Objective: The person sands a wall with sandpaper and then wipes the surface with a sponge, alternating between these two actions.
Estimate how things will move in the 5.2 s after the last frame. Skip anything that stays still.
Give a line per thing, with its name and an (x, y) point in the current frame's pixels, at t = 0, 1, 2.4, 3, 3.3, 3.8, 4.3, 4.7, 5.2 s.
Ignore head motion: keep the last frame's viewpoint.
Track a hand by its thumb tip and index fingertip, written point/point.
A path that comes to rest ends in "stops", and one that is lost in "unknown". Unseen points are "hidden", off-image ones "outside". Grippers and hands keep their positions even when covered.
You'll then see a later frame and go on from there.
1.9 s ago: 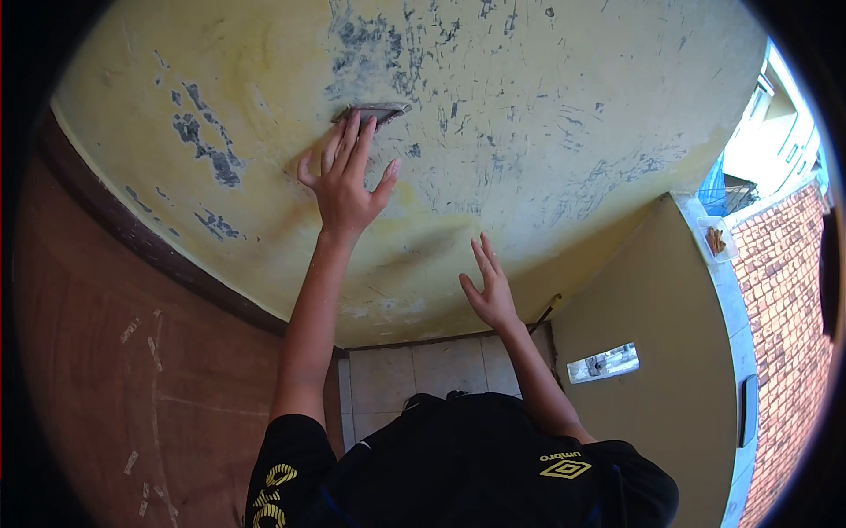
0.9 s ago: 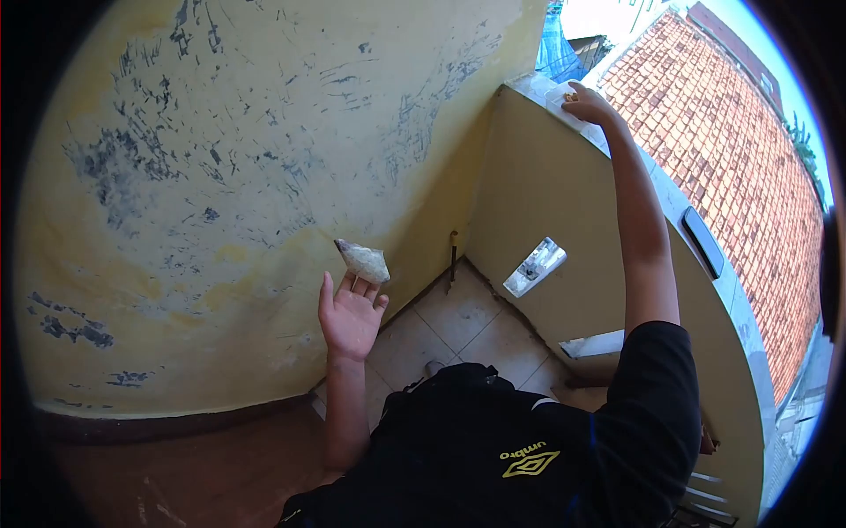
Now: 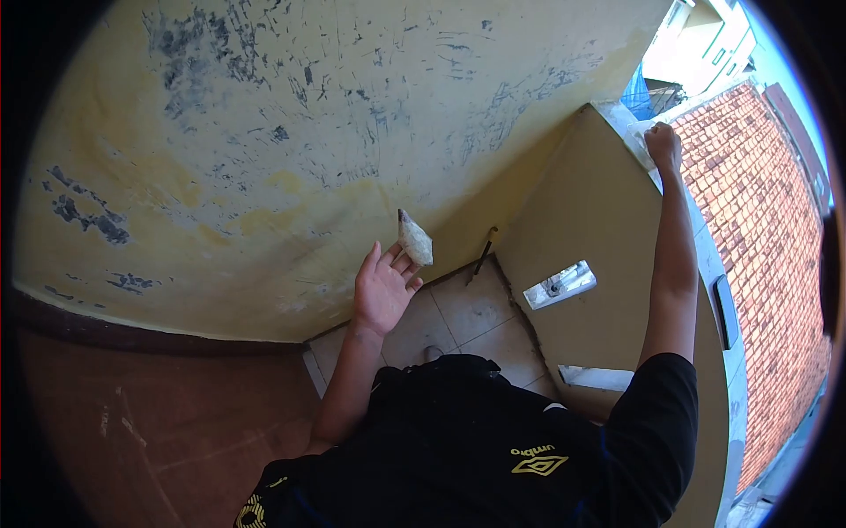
folded piece of sandpaper: (414, 239) (435, 203) (287, 257) (196, 278) (184, 280) (181, 283) (172, 275) (169, 270) (164, 268)
orange-brown sponge: hidden (472, 221) (363, 227) (192, 189) (257, 30) (147, 38) (196, 17) (240, 160) (178, 174)
left hand: (373, 244)/(407, 239) (421, 207)/(430, 205) (272, 269)/(281, 265) (189, 294)/(196, 288) (176, 296)/(186, 290) (173, 298)/(182, 293) (165, 291)/(174, 285) (161, 284)/(170, 275) (158, 287)/(167, 280)
right hand: (649, 130)/(654, 133) (474, 212)/(472, 214) (351, 229)/(358, 224) (197, 194)/(188, 193) (237, 37)/(245, 22) (142, 50)/(136, 35) (196, 29)/(182, 13) (243, 164)/(234, 161) (180, 184)/(174, 179)

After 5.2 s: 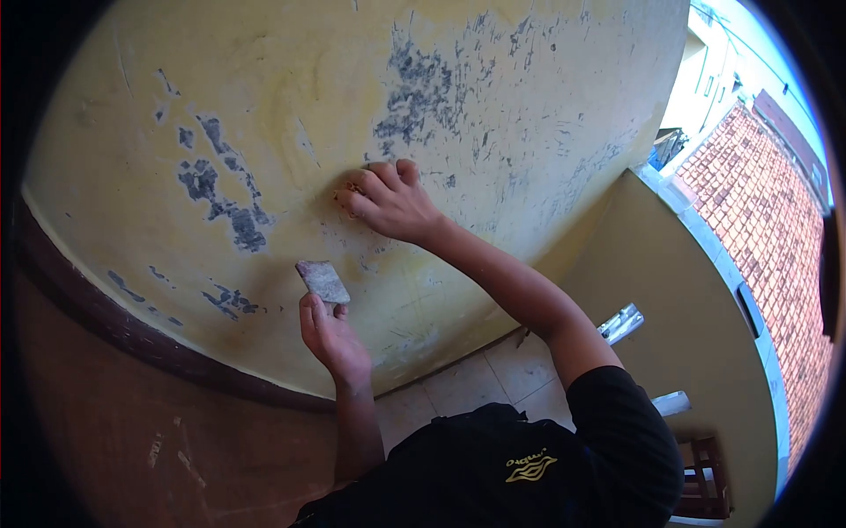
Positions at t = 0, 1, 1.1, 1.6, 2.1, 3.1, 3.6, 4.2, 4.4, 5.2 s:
folded piece of sandpaper: (322, 281) (345, 299) (351, 301) (448, 294) (588, 277) (566, 260) (529, 276) (463, 306) (474, 296) (404, 144)
orange-brown sponge: (352, 193) (410, 138) (385, 230) (524, 326) (647, 303) (676, 194) stops
left hand: (311, 299)/(322, 294) (334, 315)/(343, 308) (337, 318)/(344, 310) (434, 303)/(441, 300) (579, 276)/(581, 281) (550, 262)/(557, 258) (507, 286)/(513, 281) (447, 319)/(454, 321) (425, 348)/(435, 333) (388, 131)/(407, 120)
right hand: (355, 202)/(354, 195) (408, 148)/(409, 130) (388, 238)/(383, 224) (527, 318)/(533, 318) (647, 300)/(649, 298) (604, 237)/(592, 232) (544, 277)/(523, 271) (481, 304)/(457, 295) (484, 301)/(466, 291) (407, 172)/(400, 145)

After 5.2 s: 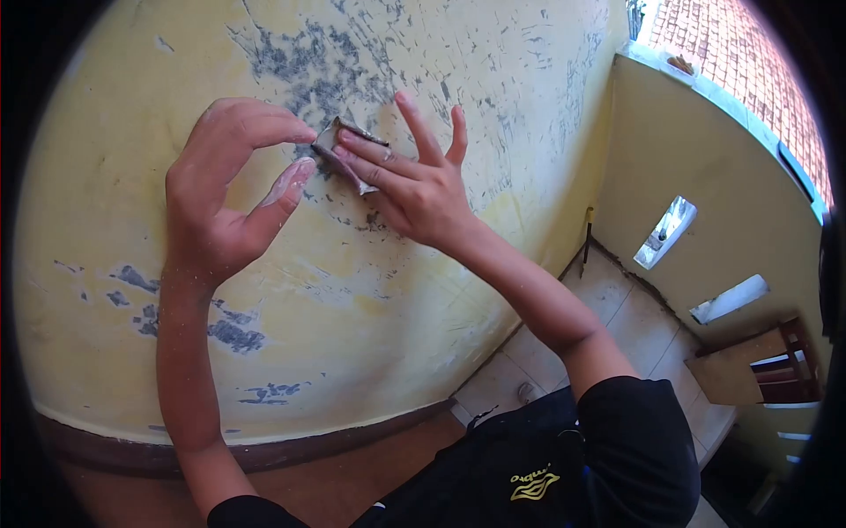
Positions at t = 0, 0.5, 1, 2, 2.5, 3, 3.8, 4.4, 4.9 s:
folded piece of sandpaper: (346, 150) (393, 92) (375, 120) (354, 143) (365, 151) (416, 99) (408, 131) (415, 128) (406, 131)
left hand: (294, 162)/(303, 135) (285, 172)/(295, 140) (282, 153)/(293, 121) (279, 137)/(287, 115) (272, 122)/(280, 94) (275, 128)/(280, 103) (280, 134)/(283, 113) (285, 130)/(284, 113) (288, 133)/(287, 116)
right hand: (368, 181)/(340, 154) (388, 134)/(374, 98) (397, 147)/(368, 122) (382, 157)/(343, 146) (378, 184)/(349, 156) (406, 144)/(387, 112) (401, 166)/(394, 130) (400, 176)/(409, 122) (381, 179)/(397, 126)

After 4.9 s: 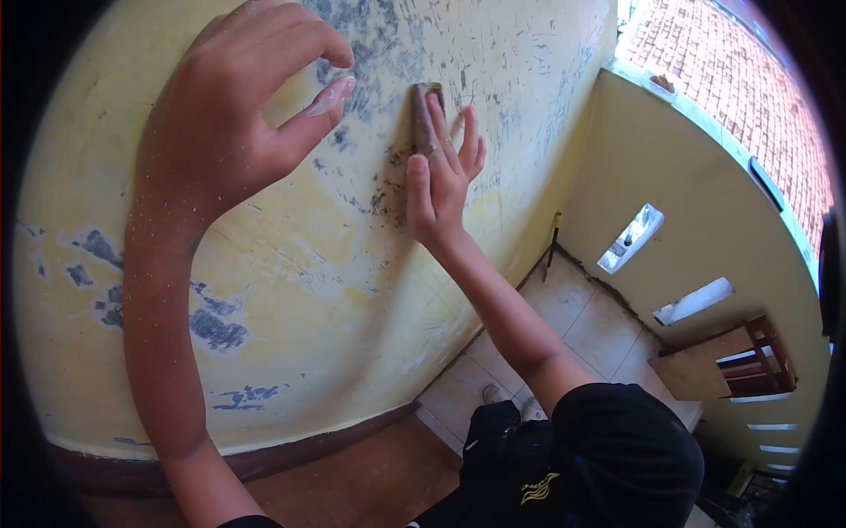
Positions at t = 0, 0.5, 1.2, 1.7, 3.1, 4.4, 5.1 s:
folded piece of sandpaper: (427, 112) (335, 203) (347, 164) (322, 199) (397, 130) (434, 202) (430, 95)
left hand: (329, 83)/(338, 62) (328, 84)/(336, 62) (324, 88)/(332, 66) (323, 101)/(319, 69) (321, 76)/(326, 55) (324, 94)/(328, 67) (331, 99)/(328, 70)
right hand: (397, 158)/(415, 107) (348, 256)/(328, 202) (337, 235)/(335, 165) (334, 261)/(317, 203) (387, 186)/(391, 124) (413, 250)/(423, 203) (402, 152)/(423, 102)

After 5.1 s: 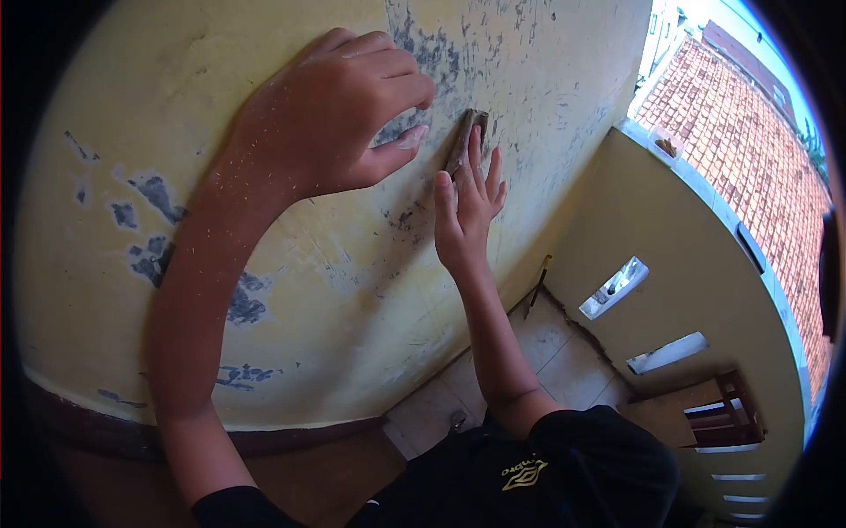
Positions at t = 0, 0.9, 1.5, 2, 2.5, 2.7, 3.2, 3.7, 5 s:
folded piece of sandpaper: (468, 137) (440, 131) (439, 109) (441, 224) (411, 187) (415, 196) (392, 145) (368, 187) (387, 225)
left hand: (404, 129)/(408, 105) (403, 125)/(416, 105) (404, 119)/(419, 92) (497, 314)/(492, 284) (497, 263)/(453, 198) (499, 239)/(423, 195) (482, 183)/(399, 147) (462, 209)/(389, 189) (476, 231)/(393, 221)
right hand: (437, 181)/(460, 142) (430, 180)/(432, 132) (430, 168)/(432, 117) (434, 271)/(438, 221) (429, 246)/(410, 199) (431, 252)/(415, 211) (492, 218)/(499, 170) (485, 213)/(502, 150) (498, 203)/(499, 154)

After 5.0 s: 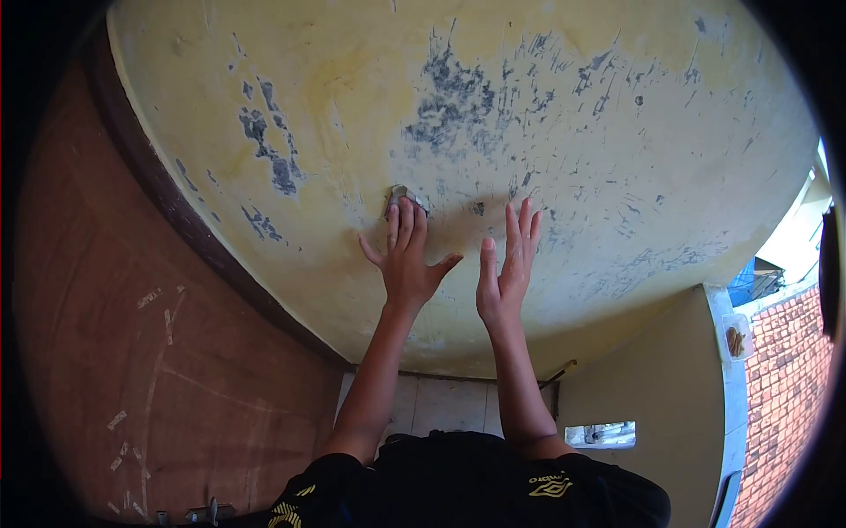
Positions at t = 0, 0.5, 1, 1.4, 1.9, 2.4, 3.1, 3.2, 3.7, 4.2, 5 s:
folded piece of sandpaper: (404, 201) (401, 190) (397, 144) (417, 139) (401, 125) (425, 183) (427, 120) (436, 192) (434, 158) (395, 144) (470, 159)
left hand: (466, 254)/(415, 203) (456, 242)/(413, 197) (455, 202)/(409, 153) (465, 200)/(428, 149) (444, 179)/(419, 135) (454, 226)/(437, 190) (453, 173)/(445, 133) (456, 228)/(453, 194) (451, 204)/(449, 167) (433, 188)/(420, 154) (468, 210)/(479, 173)
right hand: (482, 238)/(510, 200) (482, 225)/(500, 190) stops

